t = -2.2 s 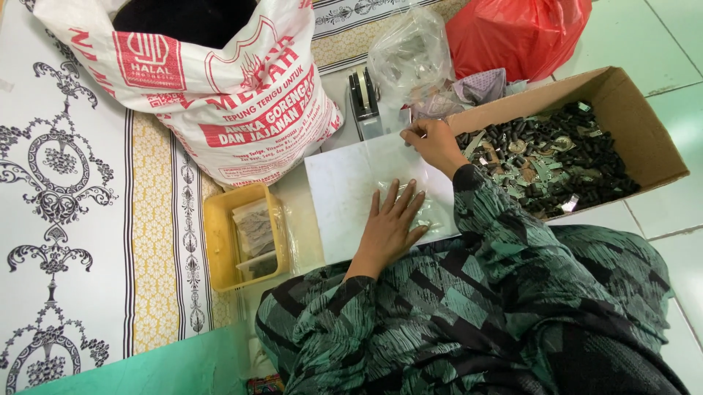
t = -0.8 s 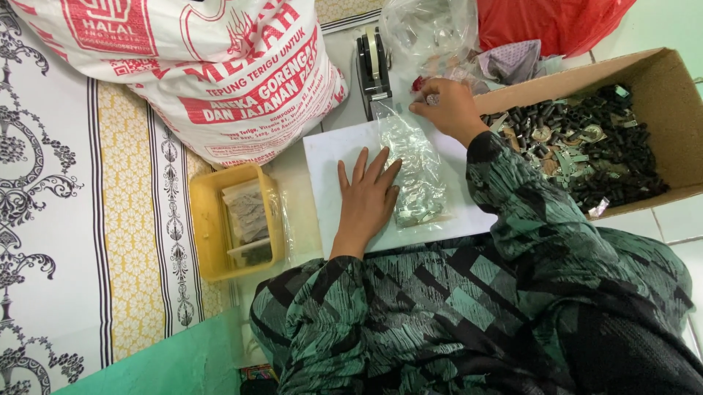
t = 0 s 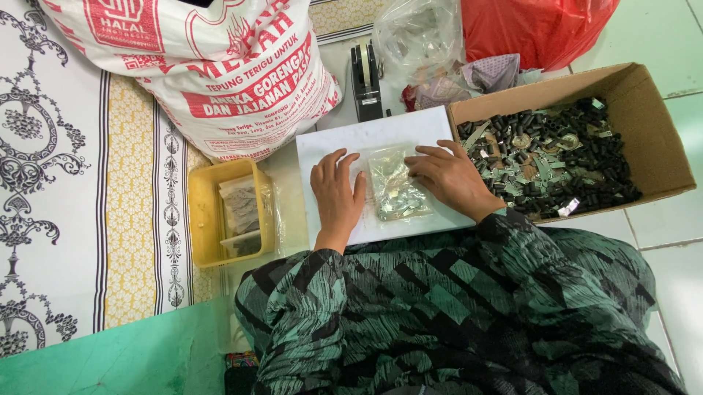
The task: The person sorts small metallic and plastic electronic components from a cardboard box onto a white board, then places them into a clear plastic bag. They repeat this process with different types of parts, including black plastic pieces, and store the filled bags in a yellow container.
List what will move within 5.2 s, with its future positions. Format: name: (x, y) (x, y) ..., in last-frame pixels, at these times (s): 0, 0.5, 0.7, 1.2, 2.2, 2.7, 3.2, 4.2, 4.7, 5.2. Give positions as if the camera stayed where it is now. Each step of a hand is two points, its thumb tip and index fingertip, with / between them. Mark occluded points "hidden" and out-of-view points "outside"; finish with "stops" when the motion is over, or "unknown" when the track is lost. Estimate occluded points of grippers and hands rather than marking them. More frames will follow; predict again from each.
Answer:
left hand: (362, 172)/(359, 155) (384, 188)/(386, 171) (385, 189)/(386, 171) (384, 189)/(386, 171) (395, 187)/(401, 179) (395, 186)/(401, 178) (394, 184)/(397, 174) (371, 165)/(374, 160) (374, 165)/(374, 166) (379, 170)/(374, 160)
right hand: (413, 179)/(413, 173) (407, 187)/(411, 171) (411, 185)/(410, 174) (413, 186)/(410, 175) (410, 183)/(412, 177) (413, 167)/(412, 156) (402, 156)/(404, 145) (416, 157)/(412, 150) (414, 162)/(413, 159) (409, 165)/(412, 155)

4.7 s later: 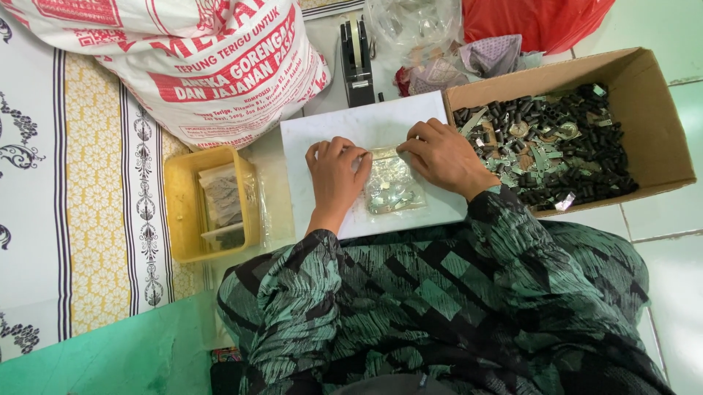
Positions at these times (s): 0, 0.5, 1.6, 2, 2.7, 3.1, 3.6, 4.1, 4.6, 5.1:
left hand: (365, 155)/(364, 156) (370, 161)/(365, 149) (372, 169)/(367, 155) (369, 168)/(373, 163) (379, 196)/(386, 179) (380, 204)/(386, 180) (384, 200)/(390, 178) (379, 200)/(387, 171) (373, 193)/(383, 170) (372, 193)/(382, 173)
right hand: (407, 152)/(406, 150) (402, 155)/(405, 144) (403, 164)/(405, 148) (407, 165)/(404, 155) (413, 176)/(402, 170) (423, 189)/(407, 176) (424, 159)/(411, 156) (368, 75)/(374, 79) (358, 70)/(371, 75) (362, 86)/(373, 95)

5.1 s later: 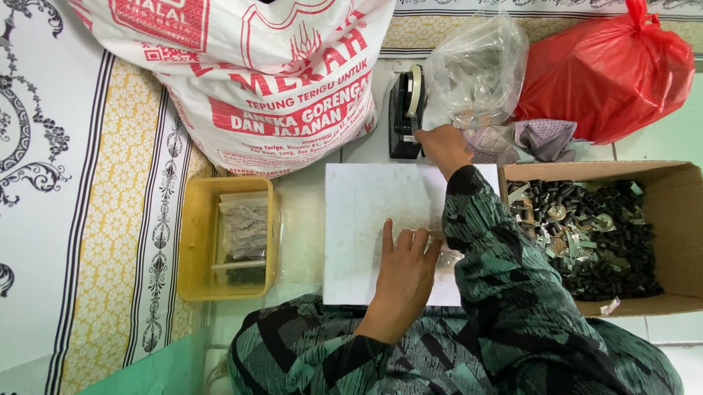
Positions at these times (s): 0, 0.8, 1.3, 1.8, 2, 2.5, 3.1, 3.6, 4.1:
clear plastic bag of metal parts: (438, 251) (438, 253) (457, 261) (457, 262) (457, 261) (464, 266) (461, 265) (449, 293) (455, 293)
left hand: (422, 259)/(436, 240) (426, 260)/(432, 243) (426, 260)/(439, 240) (428, 262)/(440, 243) (429, 263)/(442, 244) (432, 265)/(446, 245) (448, 285)/(444, 248) (421, 275)/(414, 250) (421, 275)/(402, 242)
right hand: (418, 138)/(431, 150) (420, 143)/(424, 150) (460, 239)/(459, 239) (451, 241)/(459, 243) (448, 241)/(464, 239) (467, 240)/(456, 233) (460, 237)/(467, 231) (465, 305)/(462, 293) (493, 276)/(495, 252)

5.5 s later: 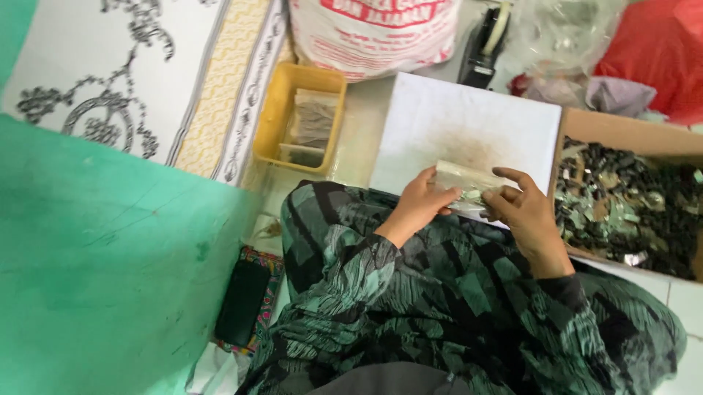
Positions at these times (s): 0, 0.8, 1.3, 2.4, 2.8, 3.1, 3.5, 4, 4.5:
clear plastic bag of metal parts: (467, 187) (290, 125) (297, 129) (305, 131) stops
bunch of black plastic pieces: hidden hidden hidden hidden hidden hidden hidden (597, 189) (580, 202)
left hand: (459, 189)/(435, 167) (278, 133)/(267, 114) (286, 137)/(289, 133) (570, 198)/(584, 162) (596, 219)/(626, 200) (575, 213)/(587, 205) (614, 184)/(610, 182) (609, 175)/(604, 182) (582, 209)/(578, 200)
right hand: (484, 196)/(494, 170) (307, 129)/(308, 113) (315, 140)/(309, 138) (644, 210)/(649, 200) (639, 209)/(645, 190) (611, 215)/(614, 193) (622, 211)/(624, 205) (629, 201)/(630, 188) (622, 211)/(623, 205)

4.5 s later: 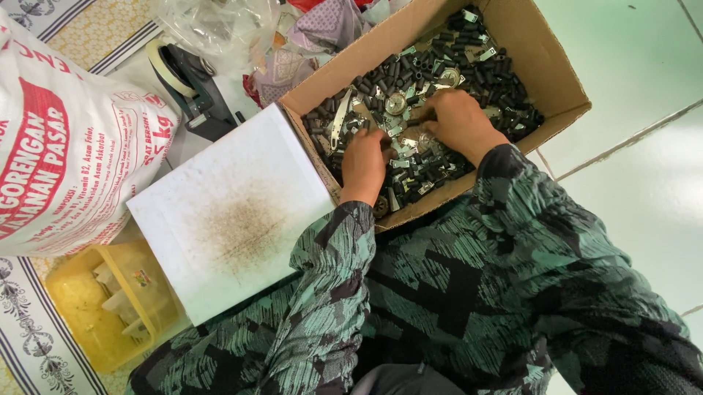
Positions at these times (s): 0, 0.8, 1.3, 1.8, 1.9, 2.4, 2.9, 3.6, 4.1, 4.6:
bunch of black plastic pieces: (387, 145) (377, 135) (291, 225) (213, 242) (214, 241) (223, 238) (224, 232) (224, 236) stops
left hand: (393, 150)/(385, 143) (390, 131)/(389, 129) (298, 229)/(308, 213) (194, 263)/(187, 236) (195, 263)/(186, 233) (211, 254)/(202, 230) (207, 248)/(202, 225) (197, 246)/(195, 225) (229, 247)/(218, 224) (406, 182)/(422, 168)
right hand: (425, 120)/(423, 113) (425, 117)/(426, 112) (367, 169)/(374, 167) (220, 266)/(218, 259) (220, 264)/(216, 255) (220, 255)/(208, 244) (213, 242)/(205, 229) (217, 244)/(205, 234) (337, 171)/(329, 153) (415, 133)/(402, 120)

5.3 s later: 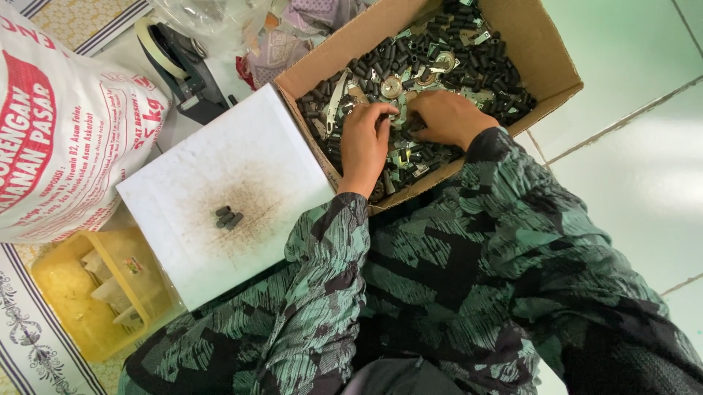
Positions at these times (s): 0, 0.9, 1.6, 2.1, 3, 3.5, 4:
bunch of black plastic pieces: hidden (377, 128) (388, 136) (375, 128) (374, 123) (376, 125) (360, 135)
left hand: (384, 118)/(393, 108) (370, 110)/(378, 104) (396, 149)/(390, 135) (386, 116)/(387, 119) (368, 108)/(376, 105) (377, 107)/(376, 104) (373, 127)/(384, 118)
right hand: (417, 133)/(414, 117) (392, 110)/(390, 102) (412, 126)/(412, 121) (407, 128)/(408, 123) (408, 128)/(412, 120) (406, 131)/(406, 125) (409, 120)/(409, 111)

